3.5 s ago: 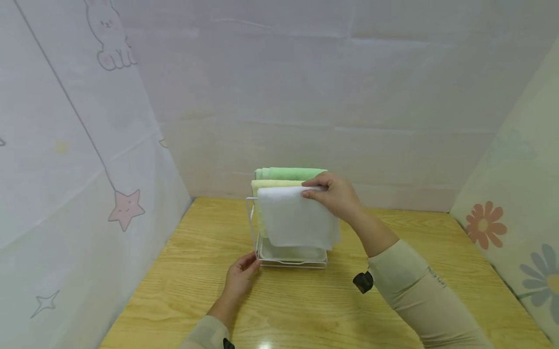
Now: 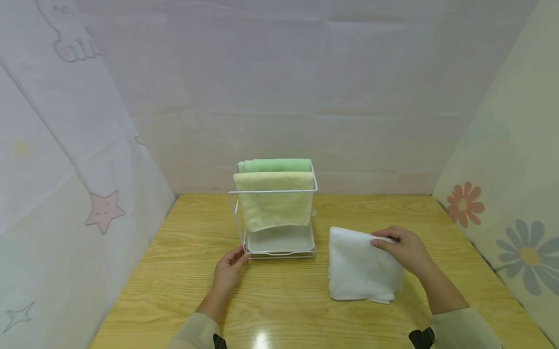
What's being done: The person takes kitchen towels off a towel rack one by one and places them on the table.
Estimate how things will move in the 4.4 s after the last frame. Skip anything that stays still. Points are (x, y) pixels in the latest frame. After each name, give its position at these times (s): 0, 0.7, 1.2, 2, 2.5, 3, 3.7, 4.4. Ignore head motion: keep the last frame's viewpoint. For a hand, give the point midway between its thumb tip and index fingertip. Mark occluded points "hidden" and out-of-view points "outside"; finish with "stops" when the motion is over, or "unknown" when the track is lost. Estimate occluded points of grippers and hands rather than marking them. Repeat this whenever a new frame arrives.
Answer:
white towel: (363, 266) (360, 260) (361, 260) (362, 261) (361, 260) (363, 260) (388, 248) (412, 237)
right hand: (364, 239) (354, 230) (361, 229) (366, 236) (348, 249) (328, 266) (354, 255) (384, 246)

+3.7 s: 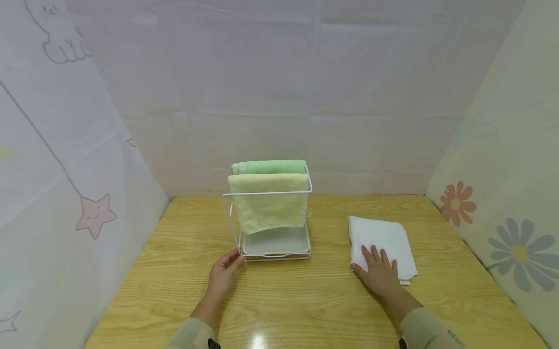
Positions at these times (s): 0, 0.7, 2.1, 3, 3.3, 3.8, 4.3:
white towel: (382, 248) (406, 237) (410, 231) stops
right hand: (350, 256) (379, 246) (378, 232) (330, 177) (310, 168) (281, 170) (269, 178)

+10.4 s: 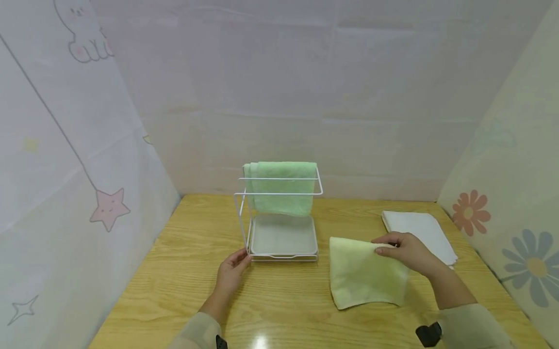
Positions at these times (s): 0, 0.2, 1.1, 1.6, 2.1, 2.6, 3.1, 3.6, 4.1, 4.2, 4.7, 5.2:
yellow towel: (368, 272) (367, 269) (365, 267) (366, 268) (365, 268) (365, 268) (361, 249) (359, 235) (352, 234) stops
right hand: (366, 246) (361, 243) (361, 238) (363, 246) (354, 259) (344, 272) (342, 254) (340, 241) (340, 236) (340, 230) (329, 176) (299, 154)

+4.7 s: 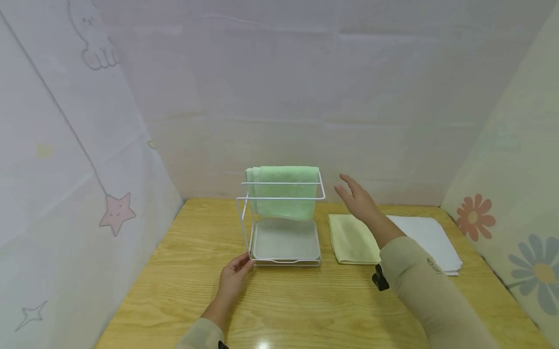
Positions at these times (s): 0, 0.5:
right hand: (331, 180) (301, 158)

